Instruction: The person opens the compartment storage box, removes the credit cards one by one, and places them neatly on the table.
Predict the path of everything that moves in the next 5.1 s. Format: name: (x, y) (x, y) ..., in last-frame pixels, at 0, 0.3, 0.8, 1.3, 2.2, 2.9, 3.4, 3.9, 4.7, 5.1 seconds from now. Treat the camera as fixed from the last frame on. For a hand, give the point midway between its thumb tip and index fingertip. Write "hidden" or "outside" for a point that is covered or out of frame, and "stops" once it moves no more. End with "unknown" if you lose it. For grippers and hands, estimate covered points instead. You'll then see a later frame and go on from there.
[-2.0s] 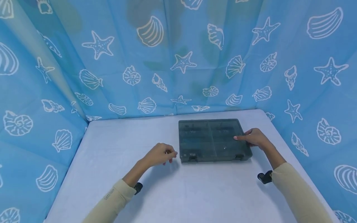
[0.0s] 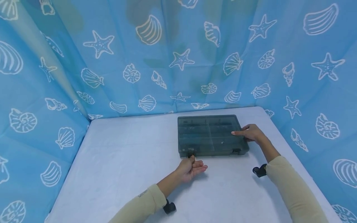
translucent gray compartment storage box: (212, 136) (212, 136) (212, 136) (212, 136) (212, 136) (212, 136) (211, 135) (210, 128) stops
left hand: (200, 156) (219, 158) (239, 149) (241, 149) (239, 152) (181, 138) (178, 120) (179, 95) (184, 113) (189, 124)
right hand: (239, 130) (239, 131) (239, 131) (239, 131) (240, 130) (244, 138) (251, 117) (247, 90) (243, 117) (243, 131)

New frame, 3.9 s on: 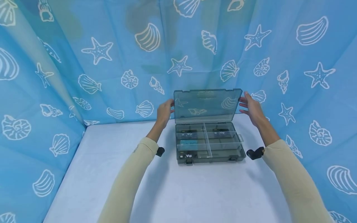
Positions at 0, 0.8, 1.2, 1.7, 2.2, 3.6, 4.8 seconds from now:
teal credit card: (189, 143) (189, 143) (189, 143) (195, 143) (198, 143) (162, 128) (161, 136)
left hand: (177, 101) (182, 119) (187, 129) (193, 128) (193, 129) (159, 124) (158, 135)
right hand: (243, 96) (240, 123) (240, 136) stops

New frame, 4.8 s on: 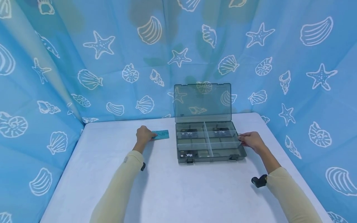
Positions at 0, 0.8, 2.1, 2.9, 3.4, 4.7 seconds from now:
black VIP credit card: (189, 134) (189, 134) (194, 134) (195, 126) (166, 128) (161, 144)
left hand: (158, 134) (176, 115) (185, 119) (192, 121) (162, 124) (158, 140)

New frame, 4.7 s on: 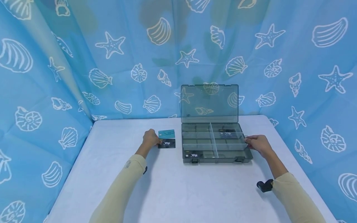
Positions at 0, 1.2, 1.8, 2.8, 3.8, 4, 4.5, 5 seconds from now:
black VIP credit card: (194, 155) (194, 155) (194, 155) (194, 155) (194, 154) (200, 154) (204, 154) (206, 152)
left hand: (163, 139) (165, 132) (166, 132) (166, 131) (196, 134) (197, 135) (197, 138) (207, 144)

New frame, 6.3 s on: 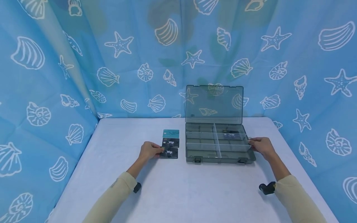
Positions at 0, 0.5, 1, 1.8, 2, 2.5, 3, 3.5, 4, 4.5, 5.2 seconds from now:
black VIP credit card: (231, 135) (231, 135) (231, 135) (231, 135) (231, 135) (231, 135) (231, 135) (236, 138) (238, 135) (229, 126) (178, 140)
left hand: (166, 148) (167, 148) (167, 147) (189, 140) (189, 144) (216, 126) (222, 122) (223, 123) (236, 132) (222, 124) (172, 137)
right hand: (249, 139) (250, 140) (250, 140) (250, 140) (251, 145) stops

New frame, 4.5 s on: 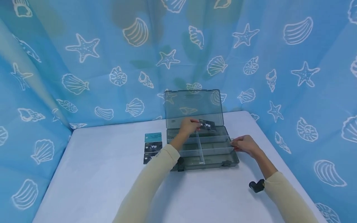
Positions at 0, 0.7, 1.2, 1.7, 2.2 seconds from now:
black VIP credit card: (207, 125) (156, 144) (149, 169) stops
left hand: (202, 123) (152, 140) (146, 162) (148, 165) (148, 166)

